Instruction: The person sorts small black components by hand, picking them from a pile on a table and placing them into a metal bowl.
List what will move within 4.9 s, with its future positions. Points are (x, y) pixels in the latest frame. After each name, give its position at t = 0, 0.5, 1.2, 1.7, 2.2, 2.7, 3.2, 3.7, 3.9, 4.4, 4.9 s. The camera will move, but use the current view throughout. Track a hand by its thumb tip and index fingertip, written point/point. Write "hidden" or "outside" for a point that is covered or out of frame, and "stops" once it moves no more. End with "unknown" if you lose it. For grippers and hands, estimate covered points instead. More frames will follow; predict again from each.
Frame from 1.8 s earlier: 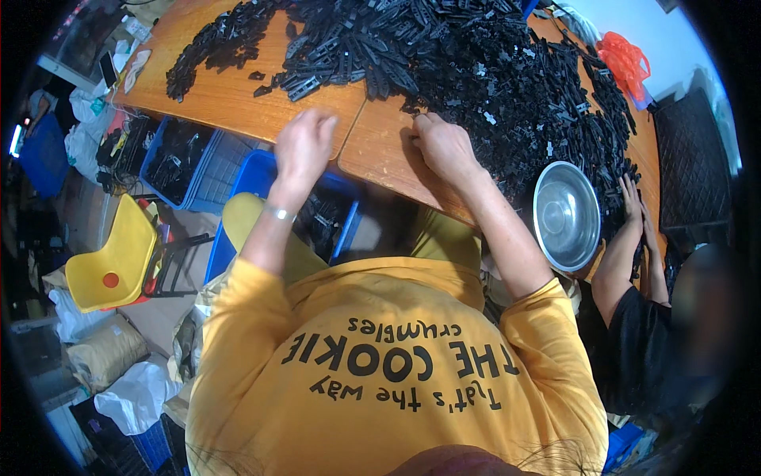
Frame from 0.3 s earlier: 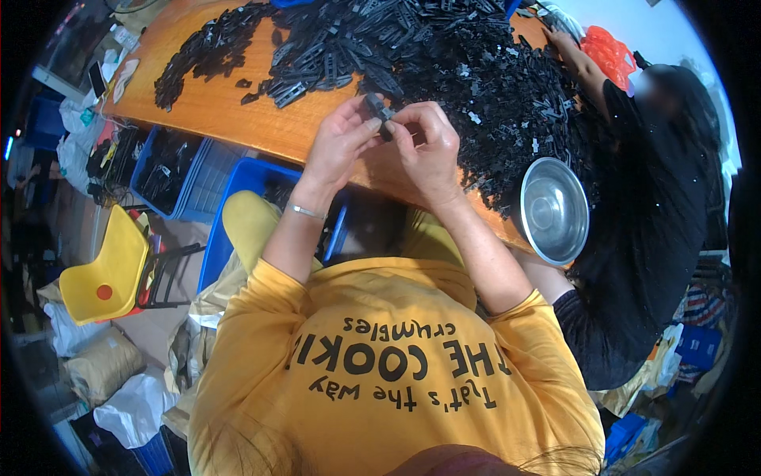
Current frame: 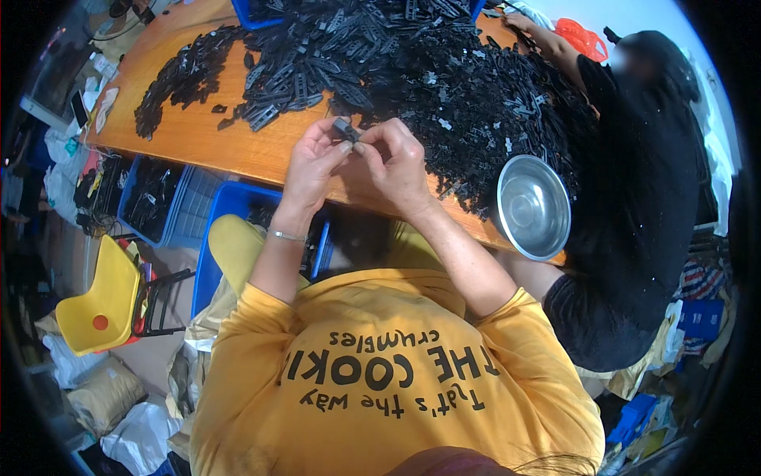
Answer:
long black plastic piece: (345, 130) (336, 148) hidden hidden hidden hidden hidden hidden hidden hidden hidden
long black plastic piece: hidden hidden (341, 111) (341, 112) (346, 132) (350, 136) (339, 158) hidden hidden hidden hidden
long black plastic piece: hidden hidden hidden hidden hidden hidden hidden hidden hidden (354, 102) (349, 128)
small black clip: hidden hidden (383, 171) (372, 177) (359, 133) (357, 140) hidden hidden hidden hidden hidden
left hand: (349, 144)/(345, 121) (347, 158)/(344, 136) (320, 134)/(326, 126) (335, 124)/(334, 116) (337, 135)/(341, 123) (351, 144)/(348, 118) (346, 172)/(346, 145) (259, 185)/(258, 173) (310, 122)/(317, 110) (346, 106)/(341, 97) (340, 127)/(341, 121)
right hand: (363, 145)/(369, 141) (343, 172)/(358, 161) (390, 177)/(393, 169) (377, 181)/(385, 173) (361, 146)/(371, 141) (365, 149)/(370, 144) (339, 184)/(357, 176) (381, 138)/(381, 135) (384, 133)/(385, 129) (378, 142)/(383, 138) (365, 138)/(370, 132)

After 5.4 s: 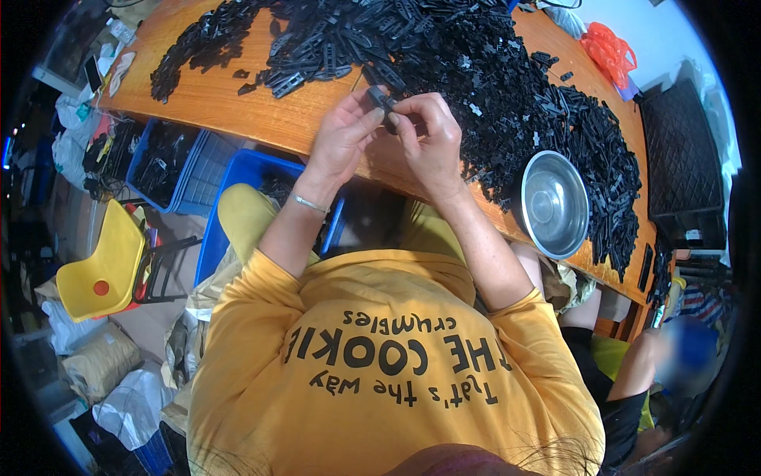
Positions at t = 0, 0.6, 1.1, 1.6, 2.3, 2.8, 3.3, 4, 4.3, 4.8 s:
long black plastic piece: (383, 107) (361, 129) (287, 189) hidden hidden hidden hidden hidden hidden hidden
long black plastic piece: hidden hidden hidden (375, 74) (363, 101) (382, 108) (383, 107) (379, 130) (379, 140) (381, 148)
small black clip: hidden hidden hidden hidden (378, 130) (392, 114) (390, 116) (386, 127) hidden hidden
left hand: (379, 109)/(380, 91) (368, 141)/(370, 118) (289, 186)/(291, 172) (372, 80)/(369, 73) (365, 108)/(365, 88) (385, 118)/(390, 98) (375, 107)/(387, 93) (378, 104)/(392, 116) (377, 124)/(388, 132) (381, 154)/(387, 134)
right hand: (397, 116)/(401, 110) (360, 155)/(381, 144) (387, 114)/(393, 109) (390, 128)/(391, 125) (384, 136)/(388, 130) (399, 117)/(405, 113) (397, 122)/(404, 118) (403, 133)/(402, 126) (404, 146)/(401, 140) (385, 162)/(398, 148)

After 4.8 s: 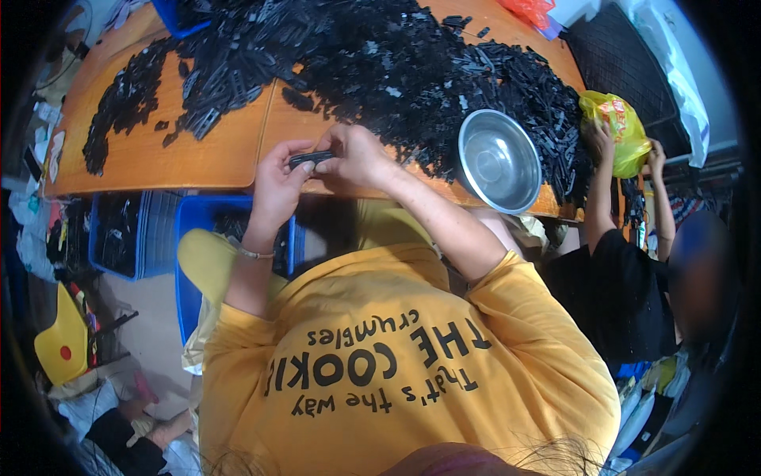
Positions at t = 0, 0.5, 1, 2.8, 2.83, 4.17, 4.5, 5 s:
long black plastic piece: hidden hidden hidden hidden hidden (210, 122) (214, 117) (266, 120)
small black clip: hidden hidden hidden hidden hidden (337, 135) (312, 126) (275, 117)
left hand: (311, 164)/(311, 143) (260, 234)/(263, 220) (291, 107)/(297, 98) (301, 116)/(298, 96) (301, 116)/(298, 96) (212, 140)/(206, 130) (217, 126)/(208, 117) (257, 125)/(255, 107)
right hand: (318, 170)/(327, 153) (319, 180)/(317, 169) (327, 111)/(327, 110) (317, 119)/(320, 114) (318, 119)/(320, 115) (344, 139)/(347, 130) (320, 130)/(326, 123) (283, 123)/(288, 117)

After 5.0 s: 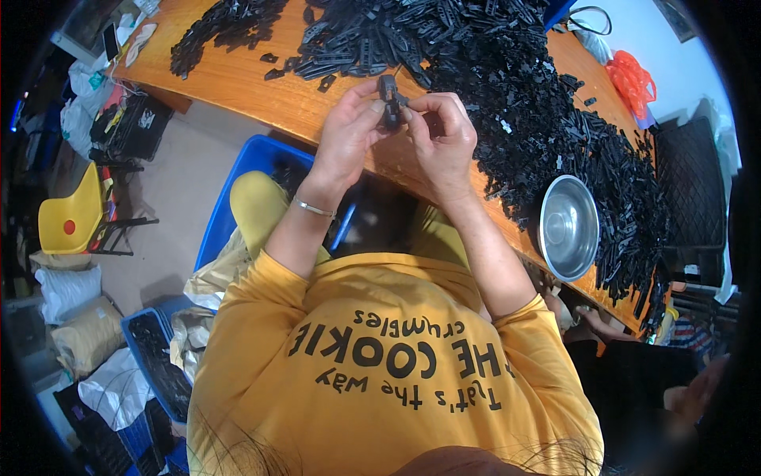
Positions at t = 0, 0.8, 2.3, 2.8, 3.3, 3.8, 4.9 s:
long black plastic piece: (389, 101) (390, 108) (383, 135) (313, 185) hidden hidden hidden
long black plastic piece: hidden hidden hidden hidden hidden (315, 75) (357, 117)
small black clip: hidden hidden hidden hidden hidden (429, 157) (392, 134)
left hand: (378, 101)/(379, 83) (387, 115)/(383, 88) (390, 148)/(389, 120) (318, 189)/(318, 172) (317, 75)/(319, 66) (305, 72)/(304, 64) (349, 125)/(346, 117)
right hand: (407, 111)/(415, 108) (406, 122)/(412, 118) (387, 156)/(400, 152) (420, 151)/(425, 146) (442, 152)/(441, 147) (438, 157)/(437, 150) (398, 143)/(409, 138)

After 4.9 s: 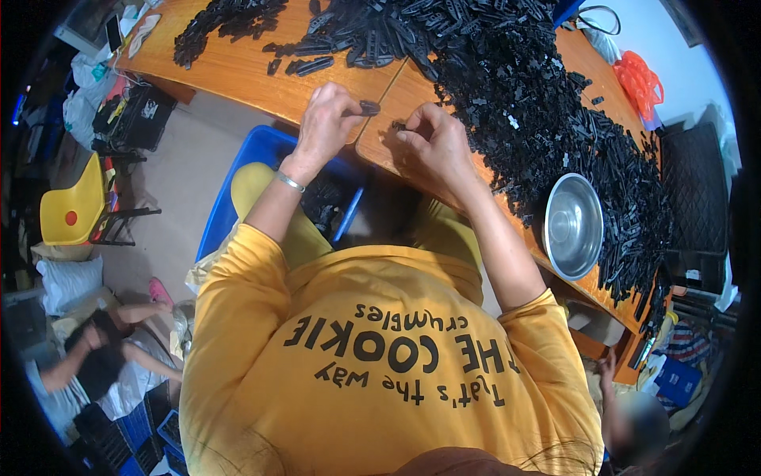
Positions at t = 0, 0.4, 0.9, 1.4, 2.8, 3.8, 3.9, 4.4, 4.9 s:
long black plastic piece: (363, 108) (362, 111) (387, 108) (398, 114) (379, 143) hidden hidden hidden hidden
long black plastic piece: hidden hidden hidden hidden hidden (327, 72) (334, 82) (347, 95) (374, 99)
small black clip: (398, 126) (394, 127) (406, 113) (408, 113) hidden hidden hidden hidden hidden
small black clip: hidden hidden hidden hidden hidden (422, 110) (412, 117) (374, 115) (389, 103)
left hand: (354, 116)/(352, 109) (348, 116)/(349, 100) (386, 118)/(385, 97) (382, 113)/(388, 102) (389, 155)/(389, 129) (323, 79)/(318, 75) (331, 92)/(323, 88) (340, 104)/(338, 89) (380, 111)/(382, 90)
right hand: (404, 136)/(415, 131) (400, 134)/(410, 130) (414, 123)/(420, 119) (413, 124)/(420, 120) (378, 164)/(396, 161) (432, 114)/(437, 111) (421, 121)/(427, 118) (383, 126)/(389, 119) (397, 116)/(402, 108)

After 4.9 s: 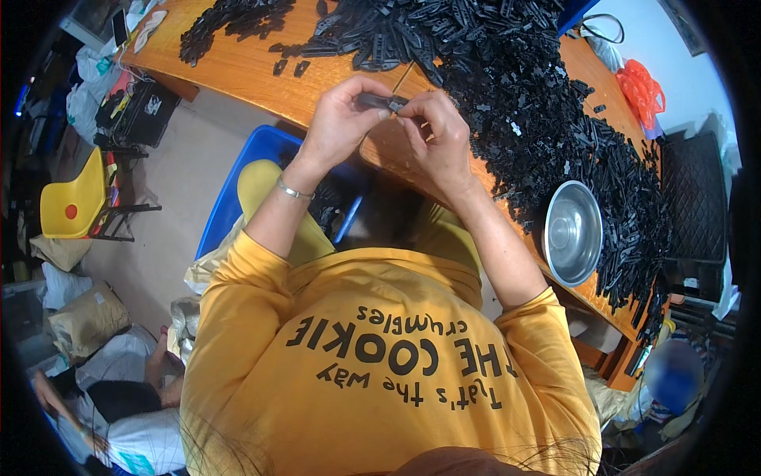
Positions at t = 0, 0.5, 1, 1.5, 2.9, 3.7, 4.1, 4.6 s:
long black plastic piece: (379, 102) (393, 111) (389, 120) (382, 117) hidden hidden hidden hidden
long black plastic piece: hidden hidden hidden hidden (387, 68) (399, 100) (392, 111) (388, 127)
small black clip: hidden hidden hidden hidden (417, 114) (405, 104) (400, 108) hidden
left hand: (385, 114)/(388, 93) (379, 108)/(387, 100) (387, 126)/(395, 106) (388, 130)/(389, 107) (377, 71)/(385, 57) (389, 89)/(404, 83) (394, 89)/(405, 95) (394, 130)/(399, 117)
right hand: (402, 120)/(407, 112) (405, 115)/(411, 110) (408, 117)/(415, 113) (394, 136)/(403, 129) (424, 119)/(426, 117) (414, 116)/(418, 108) (416, 118)/(416, 112) (406, 135)/(410, 122)

